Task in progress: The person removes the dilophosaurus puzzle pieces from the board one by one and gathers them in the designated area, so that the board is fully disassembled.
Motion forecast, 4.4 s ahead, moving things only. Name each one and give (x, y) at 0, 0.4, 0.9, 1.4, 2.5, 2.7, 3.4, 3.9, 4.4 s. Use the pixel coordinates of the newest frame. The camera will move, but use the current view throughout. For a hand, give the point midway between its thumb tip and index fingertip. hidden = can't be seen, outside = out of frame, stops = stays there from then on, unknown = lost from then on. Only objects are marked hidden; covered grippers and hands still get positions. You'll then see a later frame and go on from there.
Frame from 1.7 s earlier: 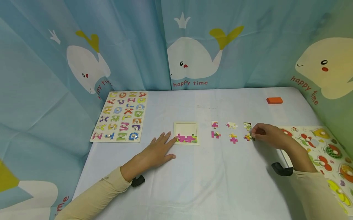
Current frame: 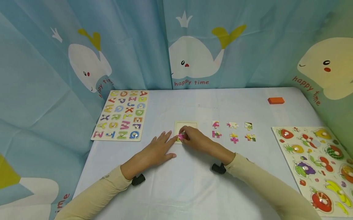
pink and green corner jigsaw piece: (180, 137) (180, 137) (181, 136) (181, 136) (218, 147) stops
right hand: (188, 137) (187, 137) (187, 136) (188, 135) (226, 144) (226, 144) (217, 136) (197, 136) (196, 138)

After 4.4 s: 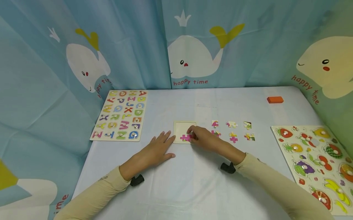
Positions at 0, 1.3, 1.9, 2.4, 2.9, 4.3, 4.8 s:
mostly pink jigsaw piece: (186, 137) (187, 137) (203, 130) (232, 144) (235, 150) hidden hidden
right hand: (195, 137) (196, 137) (214, 130) (242, 143) (244, 149) (201, 135) (200, 136)

